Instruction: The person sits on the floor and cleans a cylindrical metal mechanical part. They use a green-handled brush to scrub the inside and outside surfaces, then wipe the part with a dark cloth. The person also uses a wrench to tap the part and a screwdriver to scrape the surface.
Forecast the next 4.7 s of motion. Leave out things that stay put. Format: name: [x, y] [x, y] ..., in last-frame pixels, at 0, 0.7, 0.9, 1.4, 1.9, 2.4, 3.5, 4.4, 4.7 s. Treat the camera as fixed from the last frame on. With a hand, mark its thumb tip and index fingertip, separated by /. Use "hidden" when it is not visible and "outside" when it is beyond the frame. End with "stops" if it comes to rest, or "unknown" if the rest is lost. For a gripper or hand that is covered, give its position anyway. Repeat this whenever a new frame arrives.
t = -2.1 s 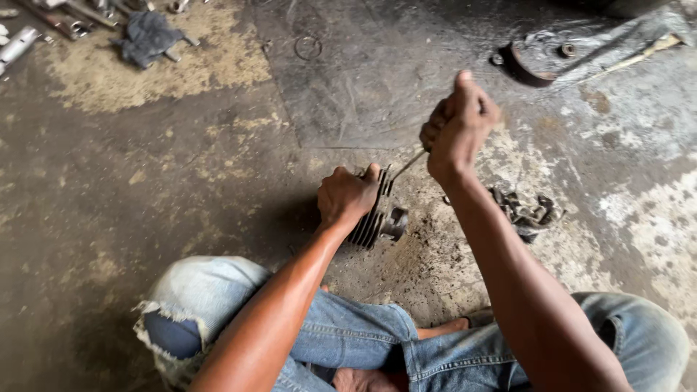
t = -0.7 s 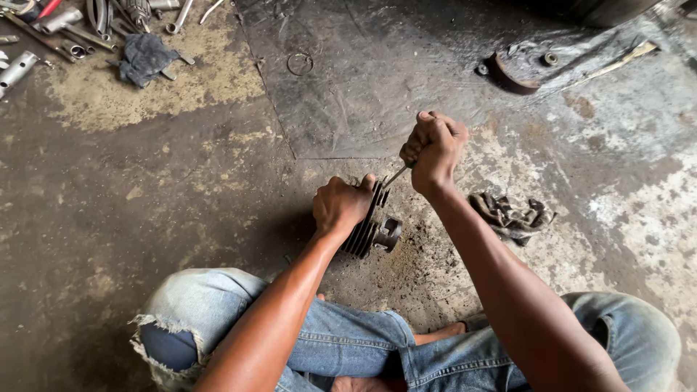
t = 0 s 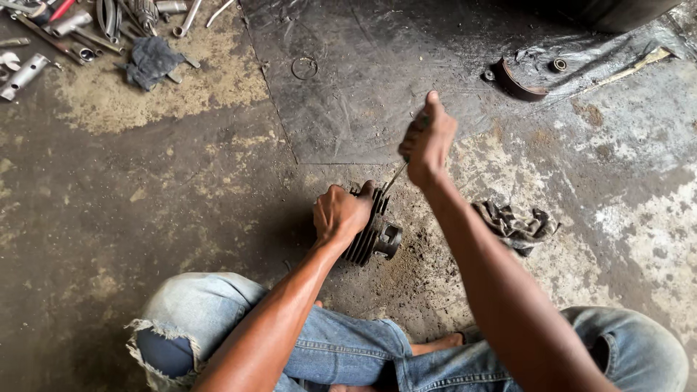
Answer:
green-handled screwdriver: [407, 160] [445, 126] [408, 162] [410, 159] [402, 167] [424, 155] [413, 165] [399, 186] [429, 148]
left hand: [369, 185]/[355, 211] [369, 186]/[355, 214] [351, 174]/[344, 200] [365, 181]/[345, 195] [351, 185]/[341, 209] [359, 194]/[344, 205] [362, 195]/[343, 195] [361, 180]/[344, 195] [361, 192]/[351, 207]
right hand: [428, 94]/[423, 121] [434, 96]/[432, 117] [432, 109]/[429, 126] [437, 102]/[438, 123] [435, 106]/[436, 124] [457, 92]/[454, 111] [446, 111]/[440, 130] [417, 140]/[418, 162] [459, 99]/[453, 122]

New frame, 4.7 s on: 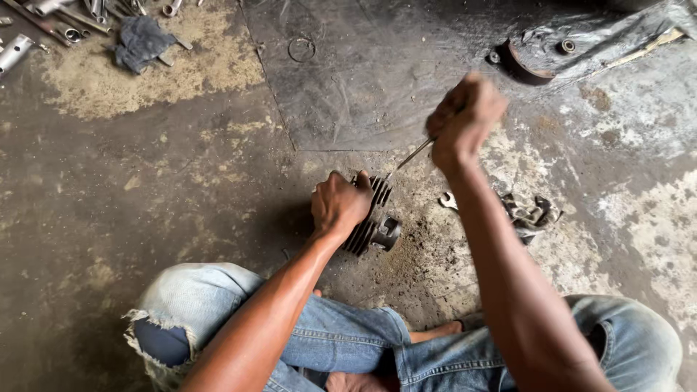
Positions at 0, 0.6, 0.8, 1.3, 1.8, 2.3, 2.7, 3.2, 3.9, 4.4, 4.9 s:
finned metal engine cylinder: [366, 221] [366, 220] [369, 222] [367, 220] [365, 221] [368, 220] [365, 219] [369, 224] [353, 227] [357, 226] [362, 224]
green-handled screwdriver: [431, 138] [401, 164] [438, 139] [431, 154] [441, 146] [416, 166] [408, 166] [421, 184] [458, 173] [425, 177] [450, 166]
left hand: [361, 182]/[351, 197] [363, 169]/[350, 188] [365, 179]/[354, 205] [366, 174]/[355, 199] [367, 176]/[355, 197] [366, 176]/[356, 201] [366, 173]/[354, 198] [362, 180]/[351, 200] [384, 203]/[367, 184] [381, 200]/[368, 189] [385, 195]/[365, 188]
right hand: [463, 87]/[457, 111] [422, 113]/[419, 136] [473, 88]/[463, 116] [461, 110]/[450, 138] [476, 107]/[466, 134] [445, 113]/[438, 141] [439, 107]/[424, 137] [447, 128]/[429, 148] [485, 114]/[479, 128] [442, 117]/[442, 142] [499, 132]/[480, 160]

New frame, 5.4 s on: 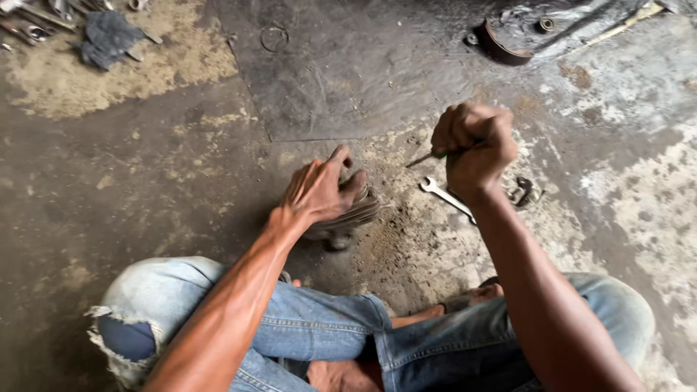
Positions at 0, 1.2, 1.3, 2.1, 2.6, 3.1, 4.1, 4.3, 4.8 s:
finned metal engine cylinder: [340, 212] [334, 202] [336, 201] [333, 202] [333, 198] [327, 200] [329, 200] stops
green-handled screwdriver: [438, 152] [374, 174] [382, 163] [385, 172] [376, 165] [374, 172] [386, 175] [405, 169] [404, 209]
left hand: [363, 179]/[344, 168] [348, 166]/[339, 140] [353, 164]/[338, 133] [331, 171]/[335, 158] [342, 153]/[335, 139] [333, 170]/[332, 158] [334, 170]/[330, 157] [329, 164]/[328, 158] [326, 165]/[326, 158]
right hand: [481, 117]/[477, 144] [393, 141]/[384, 168] [409, 136]/[392, 163] [402, 144]/[397, 170] [392, 133]/[394, 159] [402, 129]/[404, 152] [415, 137]/[408, 165] [433, 141]/[425, 165] [424, 220]/[402, 203]

